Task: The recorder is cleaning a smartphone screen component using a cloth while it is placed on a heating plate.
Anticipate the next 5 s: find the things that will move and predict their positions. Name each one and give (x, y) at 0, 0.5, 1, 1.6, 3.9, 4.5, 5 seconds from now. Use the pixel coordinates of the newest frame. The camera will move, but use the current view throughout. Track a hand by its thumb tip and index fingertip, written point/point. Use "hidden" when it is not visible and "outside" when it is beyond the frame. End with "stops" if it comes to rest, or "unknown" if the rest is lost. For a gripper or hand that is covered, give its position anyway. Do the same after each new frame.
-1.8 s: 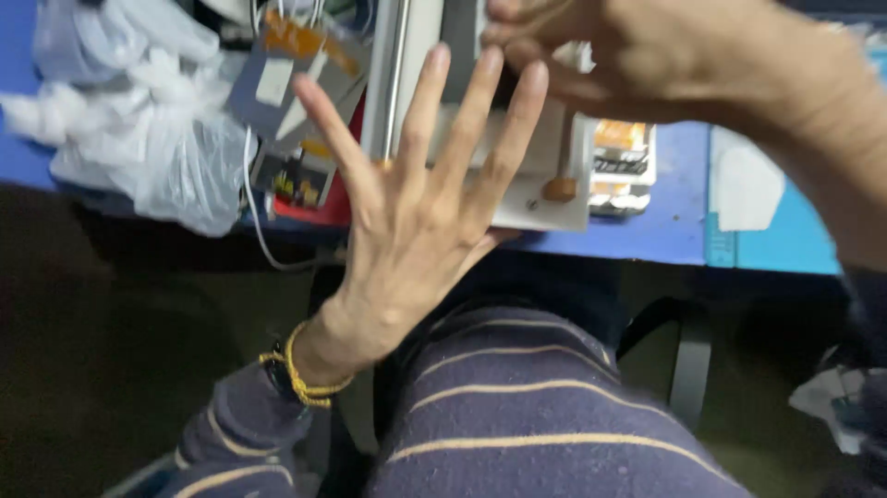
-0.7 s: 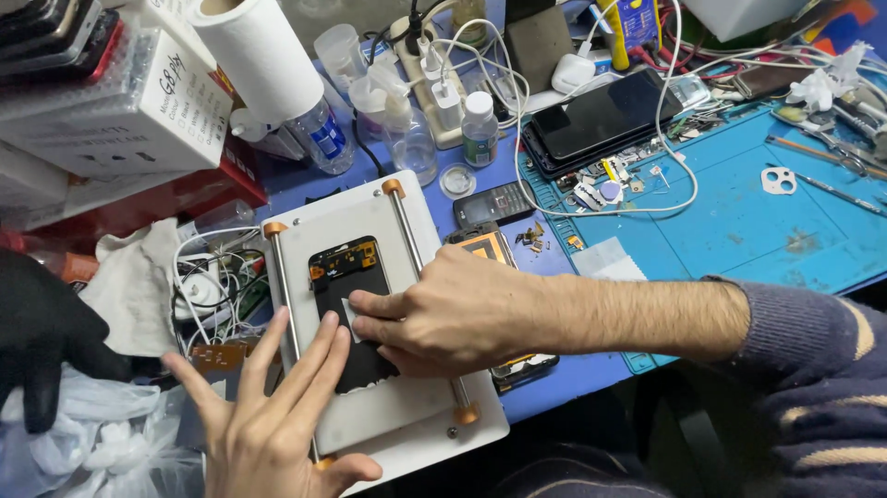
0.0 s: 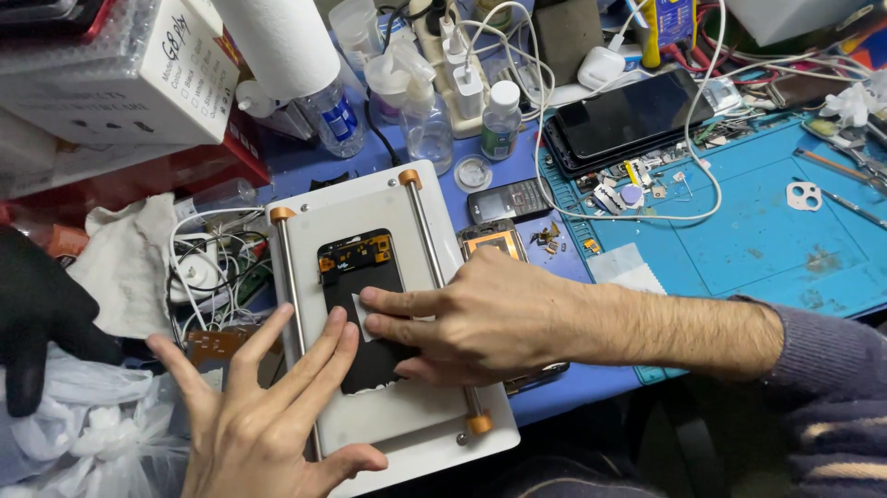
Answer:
left hand: (390, 458)/(339, 339) (379, 432)/(327, 325) (385, 429)/(327, 330) (405, 471)/(343, 348) (403, 455)/(355, 354) (400, 456)/(357, 354) outside/(617, 434)
right hand: (415, 366)/(379, 314) (424, 351)/(411, 299) (424, 350)/(405, 303) (414, 376)/(394, 320) unknown

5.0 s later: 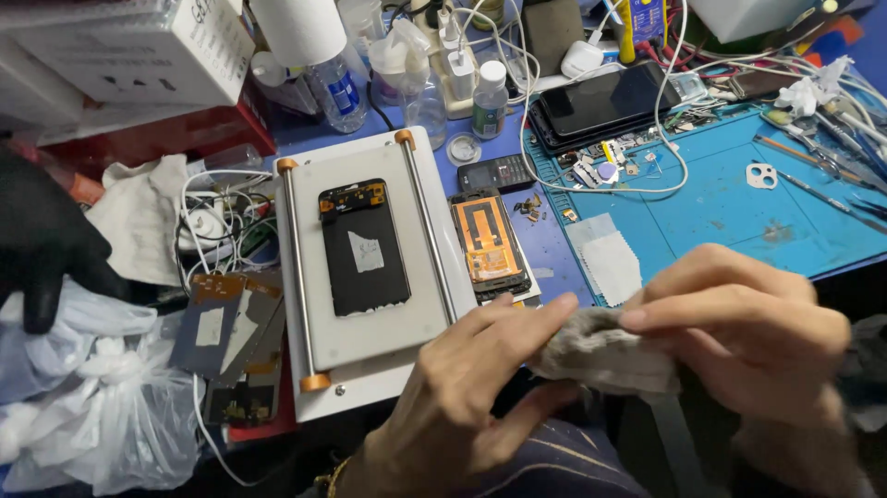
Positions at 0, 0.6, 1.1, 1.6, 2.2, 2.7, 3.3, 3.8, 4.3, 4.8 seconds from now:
small grey cleaning cloth: (604, 354) (522, 399) (459, 402) (480, 356) (538, 353) (547, 309) (425, 263) (420, 253) (468, 274) (440, 310)
left hand: (570, 399)/(559, 314) (488, 403)/(482, 393) (450, 417)/(438, 393) (458, 346)/(448, 347) (494, 338)/(477, 315) (464, 406)/(463, 366) (408, 385)/(380, 308) (415, 384)/(386, 311) (409, 373)/(389, 326) (398, 363)/(317, 292)
right hand: (675, 328)/(677, 291) (543, 383)/(528, 346) (497, 369)/(462, 356) (501, 374)/(514, 373) (564, 301)/(509, 311) (549, 299)/(530, 293) (453, 282)/(423, 266) (449, 282)/(424, 268) (481, 319)/(458, 287) (448, 386)/(437, 326)

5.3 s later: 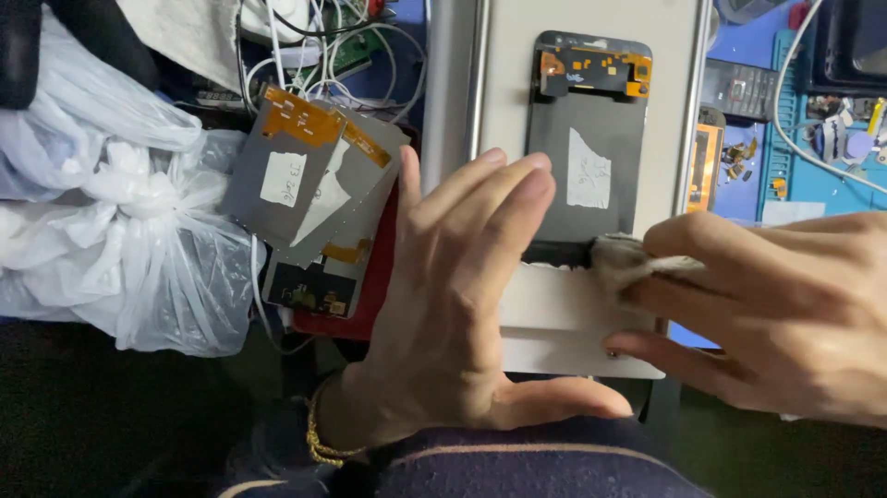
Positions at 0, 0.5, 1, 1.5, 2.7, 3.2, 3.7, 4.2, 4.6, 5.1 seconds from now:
small grey cleaning cloth: (632, 263) (605, 266) (560, 174) (824, 224) (668, 235) (673, 154) (576, 121) (604, 114) (615, 103) (651, 68)
left hand: (618, 412)/(523, 196) (618, 416)/(531, 209) (617, 415)/(506, 180) (574, 294)/(581, 216) (658, 397)/(597, 179) (670, 456)/(611, 224) (642, 455)/(608, 223) (647, 454)/(598, 221) (689, 444)/(616, 227) (585, 292)/(613, 229)
right hand: (609, 341)/(620, 288) (595, 337)/(604, 292) (521, 298)/(600, 210) (631, 290)/(646, 253) (692, 328)/(688, 276) (746, 208)/(675, 148) (659, 188)/(599, 119) (691, 189)/(615, 111) (661, 186)/(635, 102) (691, 150)/(672, 81)

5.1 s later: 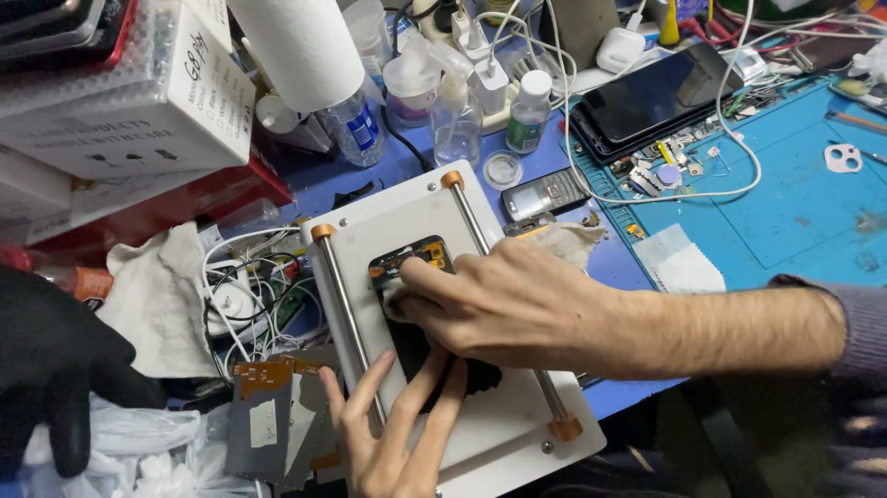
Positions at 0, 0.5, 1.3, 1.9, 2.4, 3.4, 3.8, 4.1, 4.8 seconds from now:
small grey cleaning cloth: (402, 295) (406, 291) (410, 290) (529, 297) (489, 306) (607, 194) (610, 188) (612, 205) (516, 378)
left hand: (462, 430)/(462, 374) (460, 431)/(460, 372) (488, 481)/(455, 375) outside/(445, 379) outside/(446, 379) (466, 427)/(461, 369) (473, 432)/(458, 369) (490, 477)/(458, 370) (480, 485)/(456, 369)
right hand: (457, 316)/(419, 292) (466, 309)/(425, 281) (473, 302)/(423, 278) (550, 335)/(523, 305) (539, 319)/(487, 315) (515, 274)/(488, 252) (507, 270)/(478, 251) (531, 289)/(503, 273) (578, 401)/(540, 380)

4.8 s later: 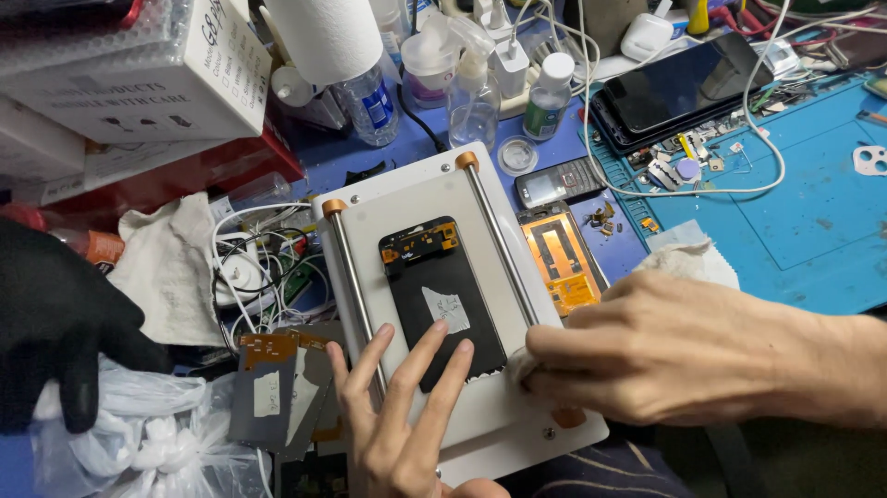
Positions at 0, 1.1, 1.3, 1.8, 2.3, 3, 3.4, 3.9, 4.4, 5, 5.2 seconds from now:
small grey cleaning cloth: (527, 365) (453, 231) (433, 242) (415, 248) (384, 253) (430, 228) (407, 242) (402, 240) (409, 242) (410, 241) (414, 237)
left hand: (487, 470)/(464, 352) (532, 452)/(406, 305) (531, 450)/(409, 305) (537, 444)/(407, 300) (542, 442)/(421, 294) (549, 426)/(435, 285) stops
right hand: (590, 392)/(552, 368) (479, 246)/(439, 240) (474, 246)/(426, 250) (459, 254)/(404, 261) (432, 255)/(380, 261) (452, 251)/(425, 236) (435, 264)/(402, 258) (428, 260)/(393, 254) (444, 252)/(402, 249) (446, 244)/(402, 247) (444, 245)/(406, 243)

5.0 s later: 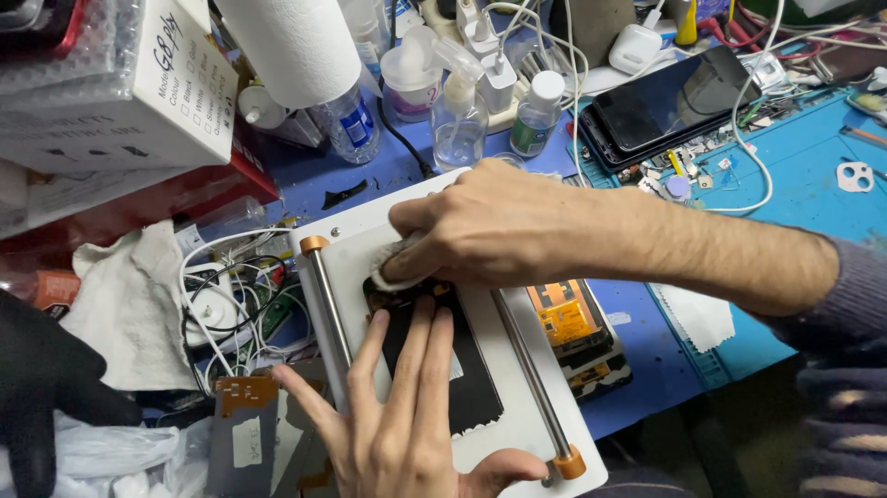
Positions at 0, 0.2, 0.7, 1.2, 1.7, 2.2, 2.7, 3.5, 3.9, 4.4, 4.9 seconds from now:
small grey cleaning cloth: (394, 266) (398, 261) (385, 269) (376, 273) (384, 269) (381, 272) (370, 271) (422, 244) (421, 247) (415, 190) (484, 441)
left hand: (550, 462)/(428, 311) (544, 460)/(425, 312) (545, 461)/(425, 311) (543, 458)/(424, 310) (544, 458)/(425, 312) (542, 458)/(424, 315) (543, 454)/(411, 313) (526, 464)/(395, 329) (526, 454)/(400, 330) (530, 466)/(410, 332) outside/(435, 419)
right hand: (432, 268)/(385, 272) (430, 270)/(390, 267) (426, 270)/(382, 273) (413, 274)/(377, 279) (426, 272)/(377, 281) (418, 271)/(374, 281) (413, 277)/(365, 280) (464, 252)/(415, 253) (454, 261)/(410, 260) (427, 223)/(400, 197) (485, 445)/(490, 393)

